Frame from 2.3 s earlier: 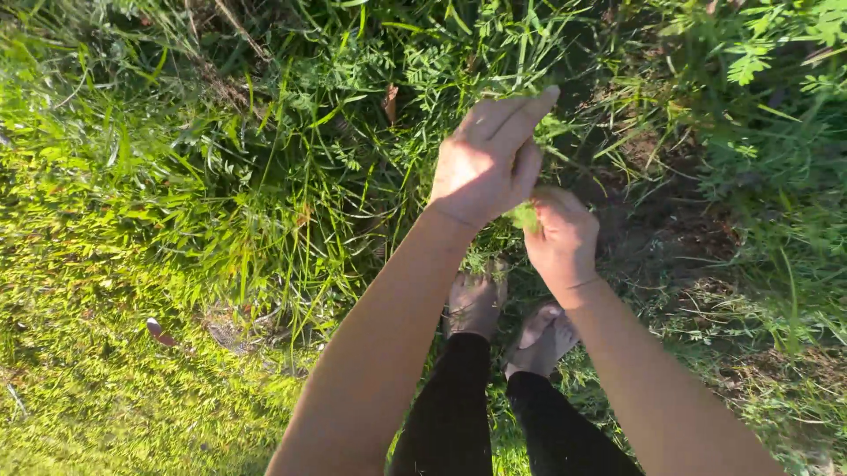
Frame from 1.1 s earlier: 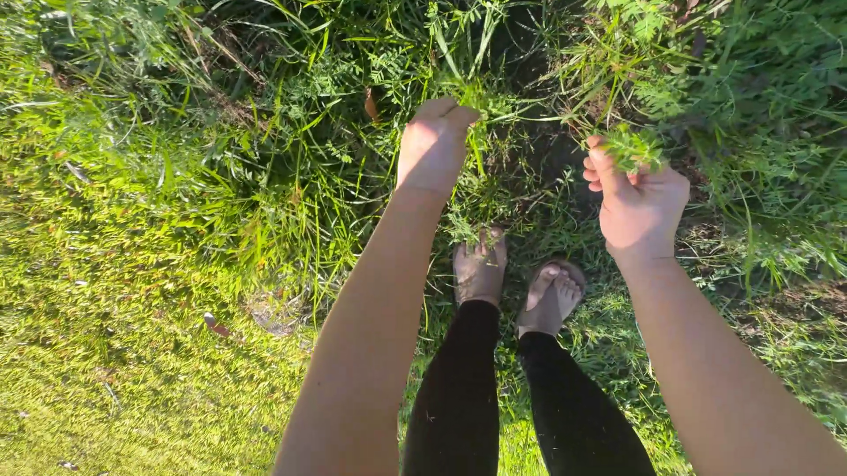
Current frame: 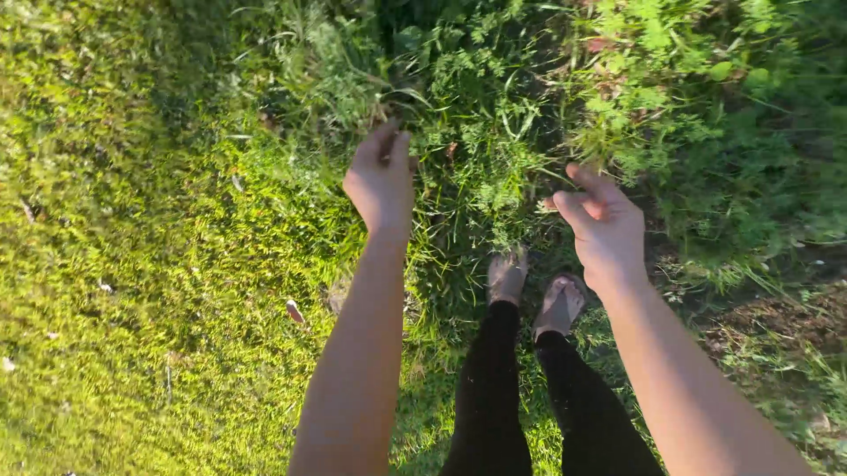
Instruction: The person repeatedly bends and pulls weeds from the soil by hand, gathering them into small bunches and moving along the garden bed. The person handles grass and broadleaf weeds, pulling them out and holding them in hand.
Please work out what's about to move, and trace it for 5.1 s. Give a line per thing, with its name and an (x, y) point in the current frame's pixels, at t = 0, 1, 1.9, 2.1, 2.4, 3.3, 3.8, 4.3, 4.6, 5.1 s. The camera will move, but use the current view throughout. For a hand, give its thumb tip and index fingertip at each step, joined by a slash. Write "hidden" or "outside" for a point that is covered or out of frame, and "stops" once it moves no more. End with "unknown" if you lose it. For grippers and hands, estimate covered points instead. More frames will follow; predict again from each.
bunch of feathery weeds: hidden hidden (653, 151) (653, 151) (661, 143) (652, 154) (745, 201) (714, 220) (709, 217) (671, 214)
left hand: (403, 137)/(402, 138) (624, 186)/(636, 156) (617, 155)/(623, 150) (628, 143)/(635, 136) (652, 127)/(650, 121) (650, 143)/(649, 136) (584, 168)/(592, 159) (615, 162)/(612, 155) (596, 161)/(603, 153) (617, 194)/(623, 190)
right hand: (559, 198)/(563, 182) (701, 244)/(710, 232) (637, 176)/(638, 163) (637, 170)/(636, 162) (647, 161)/(643, 152) (639, 166)/(641, 159) (688, 182)/(697, 186) (660, 208)/(665, 210) (658, 205)/(664, 207) (633, 208)/(650, 201)

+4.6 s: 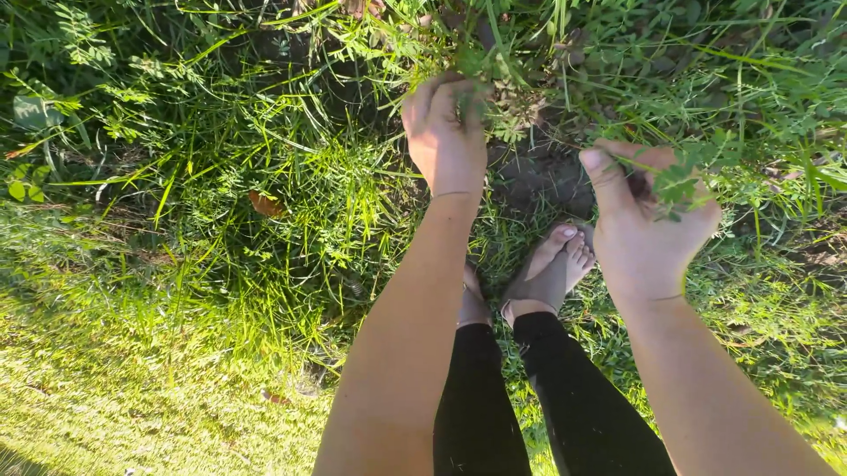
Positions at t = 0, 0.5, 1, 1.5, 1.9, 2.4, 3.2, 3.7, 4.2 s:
bunch of feathery weeds: (686, 175) (590, 204) (644, 145) (659, 151) (683, 133) (320, 258) hidden hidden hidden
left hand: (475, 103)/(474, 88) (496, 180)/(501, 170) (474, 93)/(465, 87) (481, 61)/(480, 54) (493, 73)/(494, 65) (392, 230)/(383, 207) (225, 276)/(252, 272) (576, 170)/(580, 138) (572, 180)/(578, 167)
right hand: (593, 156)/(605, 155) (542, 186)/(566, 162) (569, 173)/(571, 164) (574, 166)/(576, 155) (586, 151)/(591, 139) (437, 222)/(401, 203) (453, 288)/(456, 239) (724, 227)/(734, 199) (699, 225)/(696, 209)

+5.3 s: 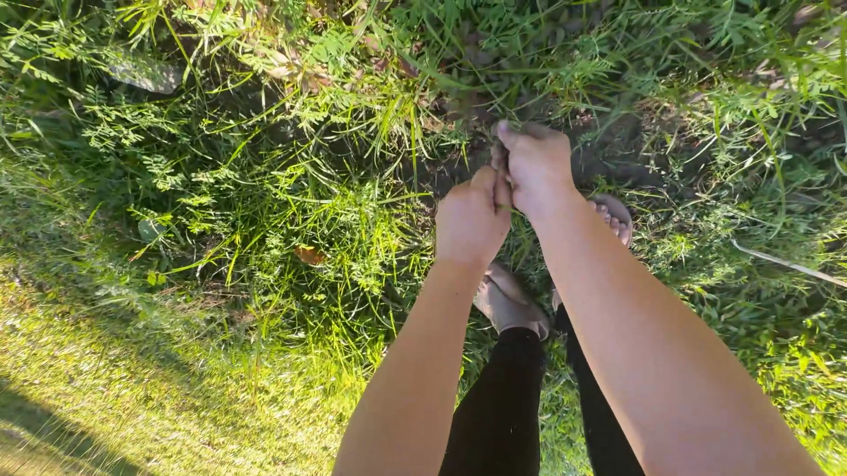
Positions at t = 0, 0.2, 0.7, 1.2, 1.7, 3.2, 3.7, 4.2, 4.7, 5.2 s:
long-bladed grass tuft: hidden hidden (528, 84) (528, 84) (528, 84) (526, 99) (500, 169) (519, 438) hidden outside
left hand: (501, 179)/(490, 196) (510, 171)/(501, 152) (513, 98)/(506, 79) (514, 93)/(505, 93) (509, 102)/(504, 108) (518, 109)/(515, 103) (497, 176)/(482, 188) (471, 375)/(478, 390) outside outside
right hand: (504, 124)/(504, 128) (515, 133)/(514, 148) (517, 165)/(521, 159) (559, 139)/(549, 99) (563, 140)/(550, 92) (549, 136)/(549, 139) (541, 154)/(532, 115) (523, 249)/(515, 233) unknown

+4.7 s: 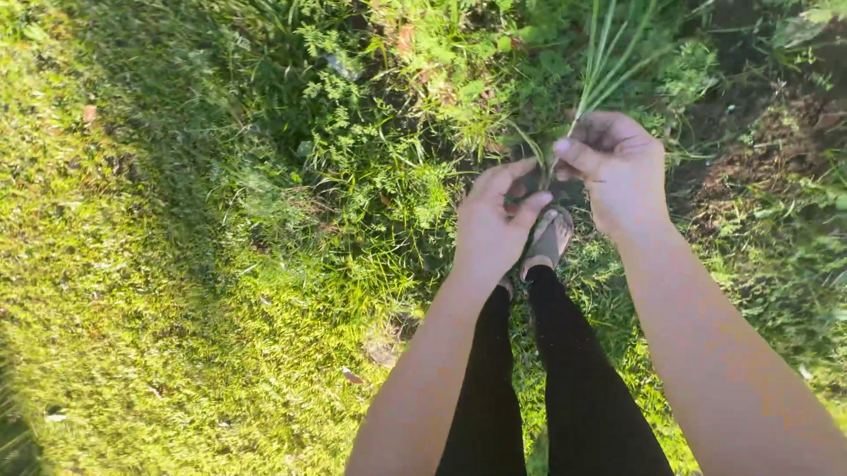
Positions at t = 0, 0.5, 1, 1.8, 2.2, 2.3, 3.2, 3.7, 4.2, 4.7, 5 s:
long-bladed grass tuft: (593, 90) (267, 204) hidden hidden hidden hidden hidden hidden hidden hidden hidden
grass clump with soil-covered roots: hidden hidden hidden (649, 168) (649, 168) (649, 168) (650, 167) (685, 170) (672, 184) (714, 174) (756, 175)
left hand: (543, 194)/(530, 164) (336, 242)/(332, 233) (463, 232)/(463, 240) (644, 183)/(651, 171) (650, 176)/(662, 170) (657, 183)/(667, 181) (627, 167)/(619, 170) (626, 183)/(623, 181) (657, 205)/(657, 197) (633, 193)/(648, 172) (631, 177)/(627, 179)
right hand: (560, 141)/(577, 116) (438, 201)/(435, 175) (569, 213)/(567, 198) (685, 195)/(706, 178) (634, 188)/(635, 187) (630, 204)/(633, 205) (646, 168)/(646, 176) (672, 181)/(664, 189) (666, 188)/(653, 196) (710, 180)/(706, 201) (740, 185)/(731, 188)

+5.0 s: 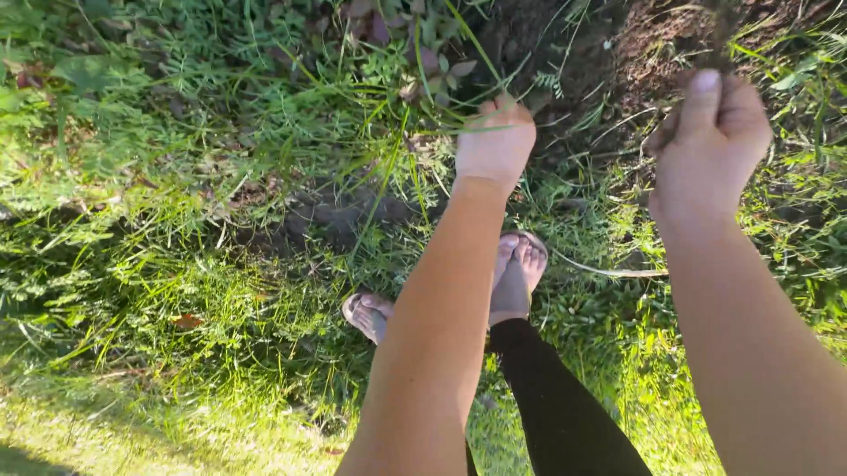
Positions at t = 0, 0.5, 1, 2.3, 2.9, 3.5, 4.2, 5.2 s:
grass clump with soil-covered roots: (712, 59) (590, 116) (585, 143) outside hidden hidden hidden hidden
left hand: (508, 119)/(505, 123) (501, 116)/(500, 121) (592, 184)/(595, 184) outside unknown
right hand: (694, 79)/(678, 91) (584, 124)/(571, 139) (602, 142)/(565, 148) outside outside unknown

